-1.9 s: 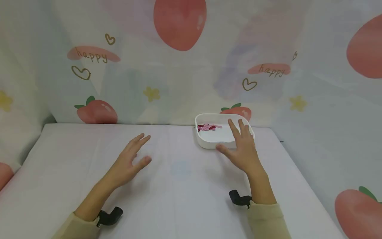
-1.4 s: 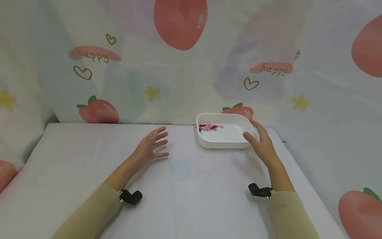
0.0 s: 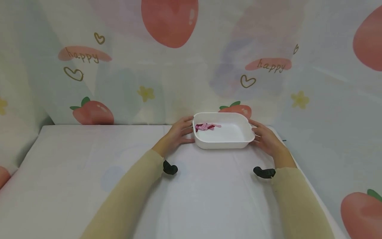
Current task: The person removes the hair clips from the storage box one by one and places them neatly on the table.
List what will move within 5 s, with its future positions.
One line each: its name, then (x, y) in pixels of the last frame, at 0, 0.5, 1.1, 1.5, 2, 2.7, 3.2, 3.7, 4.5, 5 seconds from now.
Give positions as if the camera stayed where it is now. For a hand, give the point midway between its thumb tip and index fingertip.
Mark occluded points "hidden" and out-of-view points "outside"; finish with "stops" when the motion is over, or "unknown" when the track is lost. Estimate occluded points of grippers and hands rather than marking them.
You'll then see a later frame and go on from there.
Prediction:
white plastic storage box: (223, 130) (222, 131) (219, 136) (214, 138) (209, 141) (198, 147) (192, 150) (185, 156) (174, 163) (172, 165)
left hand: (199, 120) (201, 123) (197, 127) (192, 130) (186, 134) (175, 140) (167, 145) (159, 150) (147, 156) (144, 159)
right hand: (256, 124) (256, 127) (254, 132) (251, 135) (246, 138) (237, 143) (230, 145) (225, 150) (216, 158) (213, 152)

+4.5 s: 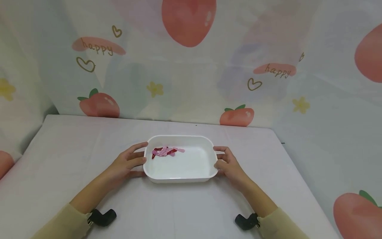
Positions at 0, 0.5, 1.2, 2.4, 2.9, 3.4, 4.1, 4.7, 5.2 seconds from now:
light pink hair clip: (180, 150) (180, 150) hidden (181, 151) (196, 142) (208, 139) (222, 139) (220, 150) (218, 151)
right hand: (221, 156) (219, 150) (181, 154) (186, 149) (201, 139) (214, 135) (228, 135) (227, 145) (225, 150)

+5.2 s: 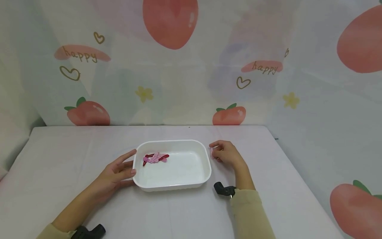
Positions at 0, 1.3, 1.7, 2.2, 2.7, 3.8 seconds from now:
red hair clip: (164, 157) (164, 157) (164, 157) (168, 162) (174, 168) (172, 158)
right hand: (219, 150) (190, 143) (174, 155) (178, 160) (179, 165) (176, 152)

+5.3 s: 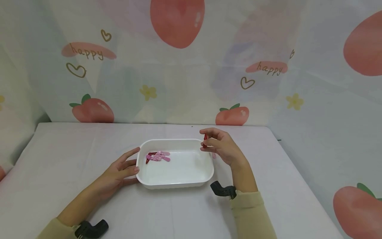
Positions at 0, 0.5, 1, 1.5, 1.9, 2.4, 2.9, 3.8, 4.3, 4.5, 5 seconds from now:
red hair clip: (205, 141) (213, 141) (218, 145) (219, 150) (218, 151) stops
bright pink hair clip: (166, 159) (166, 159) (166, 159) (166, 159) (166, 159) (166, 159) (166, 159) (166, 159) (166, 160) (166, 161) (168, 166)
right hand: (209, 138) (217, 136) (224, 140) (225, 144) (224, 146) (224, 146) (218, 136) (174, 143) (169, 153) (169, 154) (169, 156)

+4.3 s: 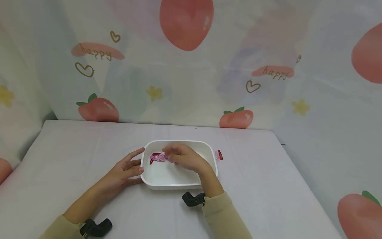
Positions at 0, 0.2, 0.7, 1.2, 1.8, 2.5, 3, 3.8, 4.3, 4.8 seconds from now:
light pink hair clip: hidden hidden (165, 164) (167, 167) (170, 157) (177, 141) (178, 137) (213, 141) (224, 142) (226, 148)
bright pink hair clip: (170, 161) (170, 162) (172, 167) stops
right hand: (173, 154) (173, 155) (173, 157) (175, 165) (173, 158) (183, 139) (184, 133) (219, 136) (231, 136) (234, 141)

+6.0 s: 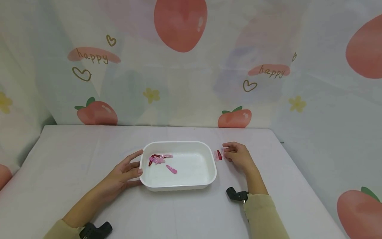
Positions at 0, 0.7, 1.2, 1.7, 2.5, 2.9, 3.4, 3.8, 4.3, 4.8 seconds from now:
right hand: (230, 149) (220, 139) (206, 141) (189, 137) (180, 147) (175, 154) (173, 162) (174, 167) stops

